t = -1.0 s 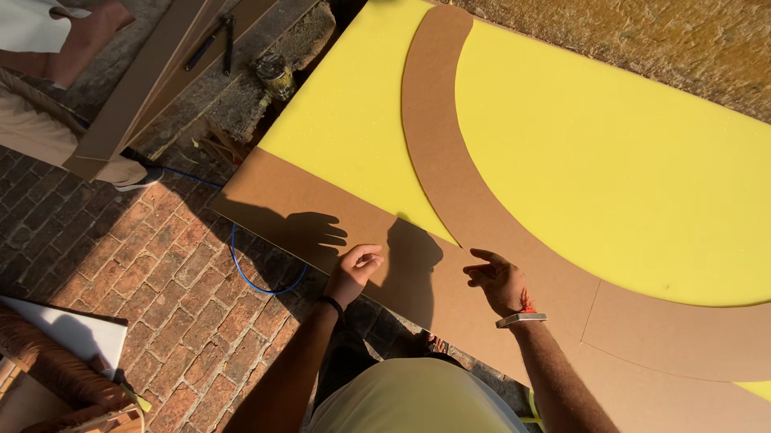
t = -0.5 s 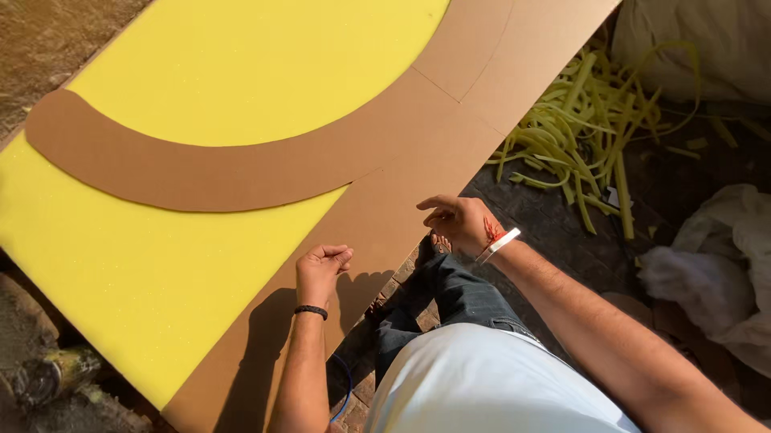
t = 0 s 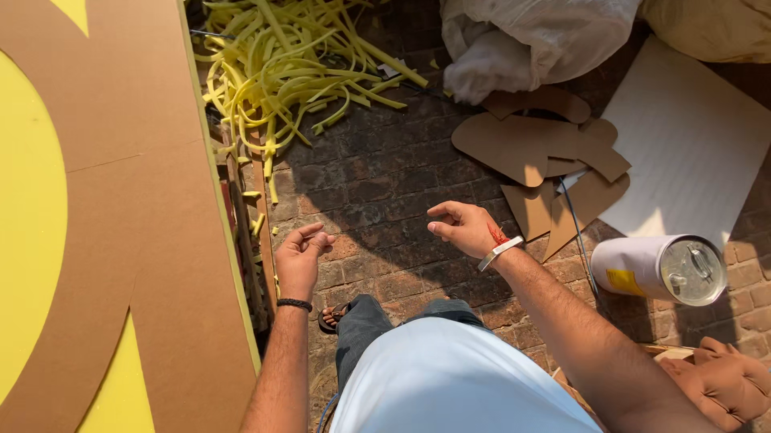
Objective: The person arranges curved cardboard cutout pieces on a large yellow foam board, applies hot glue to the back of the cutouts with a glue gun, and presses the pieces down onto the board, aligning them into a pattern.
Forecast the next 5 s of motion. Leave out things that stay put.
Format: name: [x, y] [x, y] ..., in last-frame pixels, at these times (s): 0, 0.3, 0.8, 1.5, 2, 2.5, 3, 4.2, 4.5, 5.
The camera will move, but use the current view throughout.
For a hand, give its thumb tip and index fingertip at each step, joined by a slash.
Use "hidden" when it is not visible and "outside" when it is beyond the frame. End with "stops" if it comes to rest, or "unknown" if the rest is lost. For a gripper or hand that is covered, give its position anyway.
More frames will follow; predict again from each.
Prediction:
long curved cardboard cutout: [572, 156] [572, 156] [572, 156] [572, 156] [572, 156] [574, 172] [598, 137] [589, 139] [592, 143] [597, 169]
shorter curved cardboard cutout: [584, 147] [584, 147] [584, 147] [584, 147] [584, 147] [584, 147] [603, 119] [591, 124] [593, 127] [580, 123]
rounded half-oval cardboard piece: [496, 147] [496, 147] [496, 147] [496, 147] [496, 147] [496, 147] [504, 144] [505, 147] [509, 150] [515, 153]
curved cardboard cutout with wide end: hidden hidden hidden hidden hidden hidden [590, 154] [580, 172] [596, 190] [577, 183]
small arc-shaped cardboard cutout: [540, 100] [540, 100] [540, 100] [540, 100] [540, 100] [540, 100] [538, 104] [531, 104] [531, 104] [524, 105]
wedge-shaped cardboard piece: [548, 136] [548, 136] [548, 136] [548, 136] [548, 136] [548, 136] [566, 127] [577, 128] stops
left hand: [323, 232]/[321, 222] [433, 235]/[430, 218] [520, 203]/[517, 195] [585, 156]/[580, 157] [568, 162]/[566, 163] [582, 147]/[579, 147] [555, 156]/[554, 153] [548, 158]/[547, 156] [552, 167]/[550, 163] [582, 192]/[582, 186]
right hand: [431, 227]/[431, 214] [529, 268]/[526, 258] [600, 258]/[596, 251] [573, 226]/[568, 227] [568, 186]/[569, 191] [562, 174]/[557, 181] [585, 143]/[578, 145] [578, 187]/[573, 187] [598, 204]/[596, 204] [592, 173]/[590, 178]

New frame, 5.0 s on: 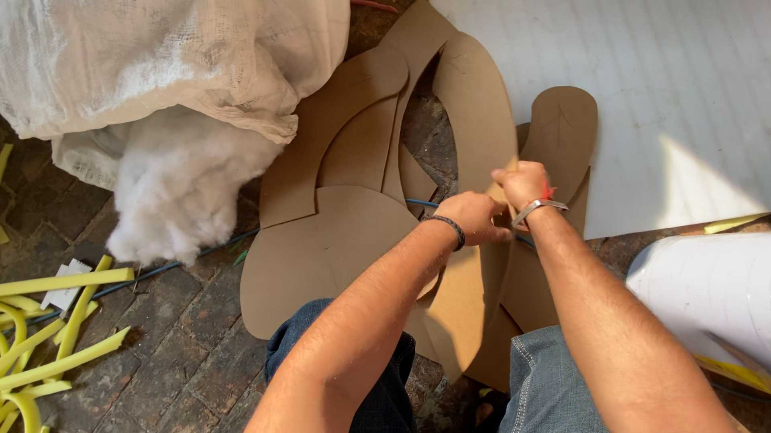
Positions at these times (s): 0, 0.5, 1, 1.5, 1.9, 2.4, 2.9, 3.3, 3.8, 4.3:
long curved cardboard cutout: [488, 180] [527, 190] [520, 214] [533, 179] [740, 88] hidden hidden hidden hidden hidden
shorter curved cardboard cutout: [400, 102] [400, 102] [400, 102] [389, 208] [424, 184] hidden hidden hidden hidden hidden
rounded half-oval cardboard piece: [325, 259] [332, 257] [294, 277] [235, 289] [235, 289] [235, 289] [235, 289] hidden hidden hidden
left hand: [500, 234]/[493, 214] [372, 250]/[363, 223] [402, 284]/[395, 280] [414, 299]/[434, 262] [504, 311]/[505, 278] unknown
right hand: [492, 168]/[497, 175] [560, 143]/[567, 141] [560, 142]/[562, 134] [556, 142]/[560, 136] [700, 169]/[708, 155] unknown

